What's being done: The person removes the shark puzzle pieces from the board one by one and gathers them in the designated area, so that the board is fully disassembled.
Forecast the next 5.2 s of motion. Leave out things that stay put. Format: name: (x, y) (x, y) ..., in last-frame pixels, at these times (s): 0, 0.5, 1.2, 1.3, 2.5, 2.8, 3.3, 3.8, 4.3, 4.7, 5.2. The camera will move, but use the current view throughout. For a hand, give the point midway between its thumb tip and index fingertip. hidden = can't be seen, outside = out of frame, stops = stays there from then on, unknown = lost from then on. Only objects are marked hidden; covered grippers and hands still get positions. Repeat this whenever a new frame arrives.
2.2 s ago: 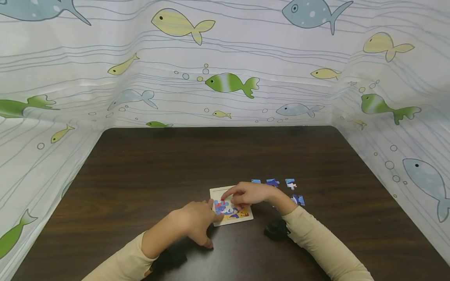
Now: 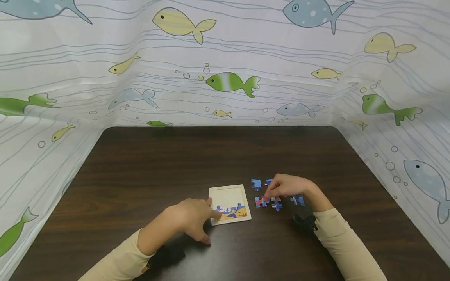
blue and red puzzle piece: (262, 201) (261, 202) (258, 212) (258, 212) (258, 204) stops
corner puzzle piece with orange fish: (241, 211) (241, 211) (241, 211) (241, 211) (241, 211) (241, 211) (241, 211) (240, 211) (241, 209) (263, 209) (298, 214)
left hand: (212, 233) (219, 231) stops
right hand: (263, 200) (264, 201) (240, 205) (241, 205) (258, 209) (247, 205) (240, 208) (241, 206) (243, 208) (264, 207) (298, 210)

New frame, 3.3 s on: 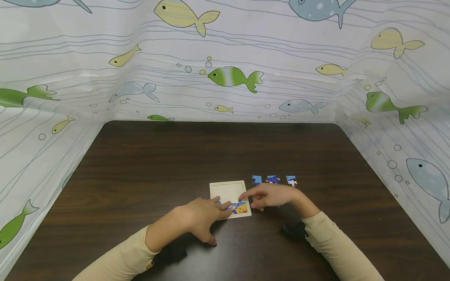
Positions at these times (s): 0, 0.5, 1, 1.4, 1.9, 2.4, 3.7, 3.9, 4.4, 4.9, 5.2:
corner puzzle piece with orange fish: (241, 208) (241, 208) (243, 206) (265, 207) (300, 212) (305, 214) (305, 220) stops
right hand: (242, 205) (243, 203) (245, 205) (265, 205) (299, 208) (305, 211) (270, 204) (255, 204) (238, 204) stops

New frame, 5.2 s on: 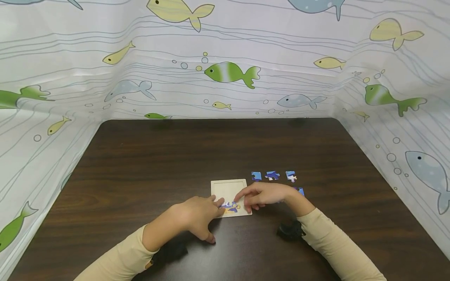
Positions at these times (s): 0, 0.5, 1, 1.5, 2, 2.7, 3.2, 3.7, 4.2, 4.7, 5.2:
blue, white and yellow edge puzzle piece: (231, 207) (232, 208) (231, 207) (234, 206) (259, 206) (284, 215) stops
right hand: (237, 205) (236, 205) (236, 206) (238, 206) (266, 206) (290, 214) (288, 214) (286, 214) stops

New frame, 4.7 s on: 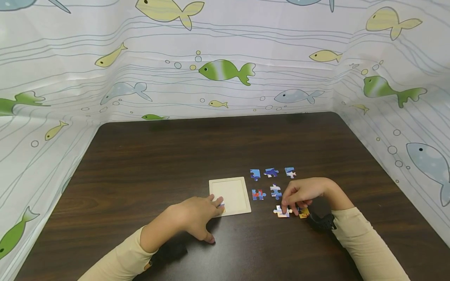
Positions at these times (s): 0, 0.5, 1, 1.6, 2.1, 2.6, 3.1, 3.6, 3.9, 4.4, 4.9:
blue and yellow corner puzzle piece: (221, 206) (221, 206) (221, 206) (221, 206) (221, 206) (221, 206) (218, 206) (227, 200) (255, 205) (263, 213) (262, 215)
left hand: (216, 228) (216, 228) (215, 228) (206, 229) (204, 233) stops
right hand: (283, 211) (282, 210) (274, 206) (235, 204) (219, 203) (218, 202) (217, 200) (227, 196) (254, 200) (263, 209) (263, 209)

